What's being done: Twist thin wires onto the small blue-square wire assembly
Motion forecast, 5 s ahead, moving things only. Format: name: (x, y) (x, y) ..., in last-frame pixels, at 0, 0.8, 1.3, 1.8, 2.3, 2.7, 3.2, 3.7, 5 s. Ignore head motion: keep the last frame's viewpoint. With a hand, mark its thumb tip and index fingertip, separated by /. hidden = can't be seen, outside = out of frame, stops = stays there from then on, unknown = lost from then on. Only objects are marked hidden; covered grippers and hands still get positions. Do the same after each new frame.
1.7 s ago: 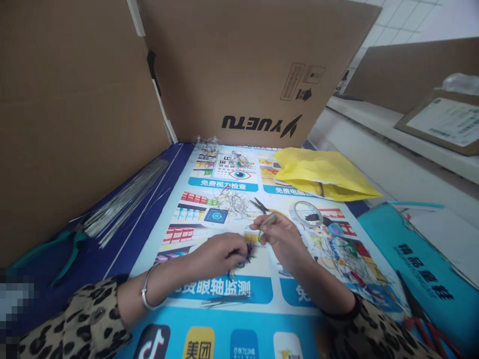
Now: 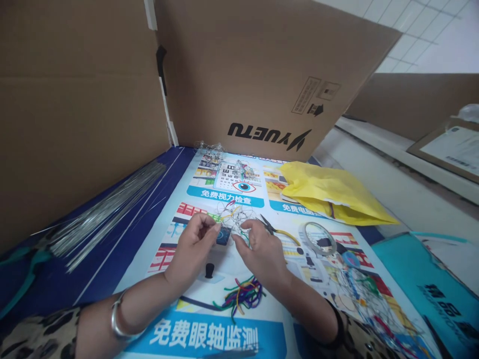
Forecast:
left hand: (221, 225)/(215, 228) (222, 226)/(217, 229) (221, 229)/(217, 230) (221, 233)/(220, 234) (221, 236)/(221, 236) (222, 234)/(220, 234) (220, 230)/(217, 229) (217, 230)/(214, 229) (210, 229)/(209, 227)
right hand: (236, 234)/(242, 227) (235, 244)/(237, 248) (243, 240)/(243, 243) (257, 232)/(261, 242) (257, 231)/(259, 240) (257, 233)/(259, 243) (256, 234)/(258, 244) (257, 234)/(258, 245) (257, 238)/(257, 247)

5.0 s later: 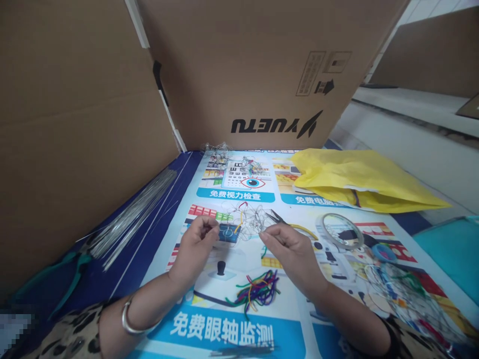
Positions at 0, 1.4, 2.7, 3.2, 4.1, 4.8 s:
left hand: (218, 228)/(217, 226) (218, 224)/(215, 222) (218, 227)/(218, 226) (218, 227)/(216, 222) (217, 223)/(213, 218) (215, 222)/(212, 217)
right hand: (263, 235)/(265, 244) (259, 241)/(261, 251) (257, 242)/(261, 251) (258, 242)/(260, 252) stops

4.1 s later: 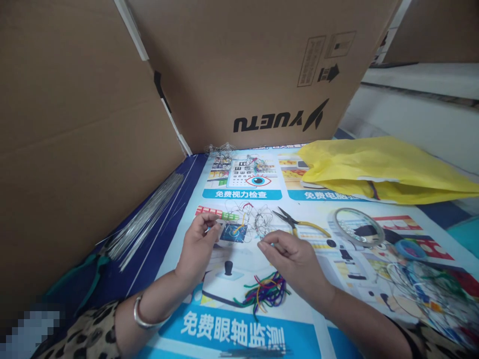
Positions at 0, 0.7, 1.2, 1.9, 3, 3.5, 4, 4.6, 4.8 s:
left hand: (221, 223)/(218, 218) (219, 222)/(217, 217) (218, 221)/(220, 218) (220, 221)/(220, 217) (219, 220)/(219, 218) (217, 221)/(223, 216) (220, 220)/(223, 215) (227, 221)/(227, 216) (226, 220)/(226, 212)

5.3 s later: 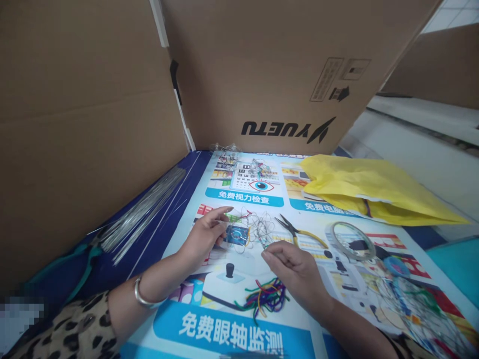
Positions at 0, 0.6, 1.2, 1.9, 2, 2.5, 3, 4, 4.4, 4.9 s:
left hand: (228, 225)/(233, 209) (231, 221)/(232, 215) (230, 220)/(233, 217) (230, 220)/(233, 215) (230, 219)/(233, 215) (230, 220)/(233, 216) (235, 250)/(234, 216) (234, 232)/(229, 216) stops

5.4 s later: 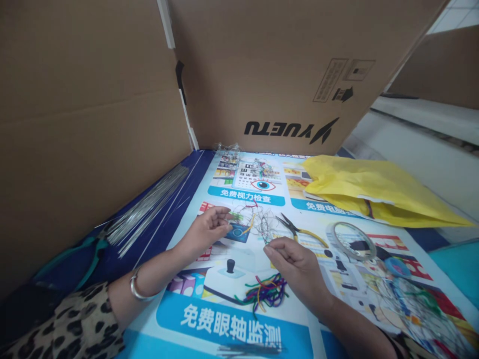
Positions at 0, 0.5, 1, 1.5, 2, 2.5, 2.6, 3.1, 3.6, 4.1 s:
thin wire assembly with colored wraps: (253, 222) (253, 222) (253, 222) (252, 222) (252, 222) (252, 222) (251, 222) (247, 230) stops
left hand: (234, 226)/(231, 213) (233, 225)/(230, 214) (232, 222)/(230, 216) (230, 220)/(229, 215) (229, 220)/(229, 215) (233, 229)/(230, 215) (234, 228)/(229, 216) (228, 215)/(224, 226) (227, 214)/(223, 225) (228, 215)/(225, 220)

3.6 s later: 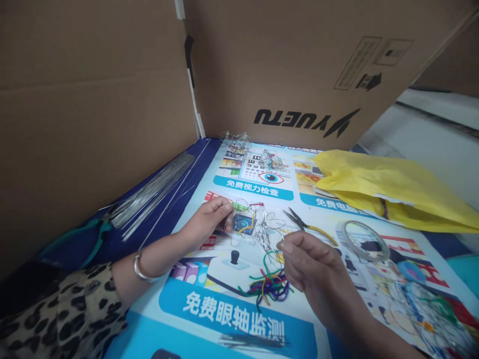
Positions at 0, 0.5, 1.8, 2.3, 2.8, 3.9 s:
left hand: (234, 204)/(230, 216) (236, 206)/(231, 211) (234, 212)/(233, 212) (236, 213)/(236, 211) (236, 215)/(236, 211) (240, 222)/(242, 209)
right hand: (283, 242)/(283, 254) (282, 242)/(281, 253) (284, 242)/(283, 251) (284, 240)/(284, 249) (284, 241)/(283, 250) (289, 233)/(285, 241)

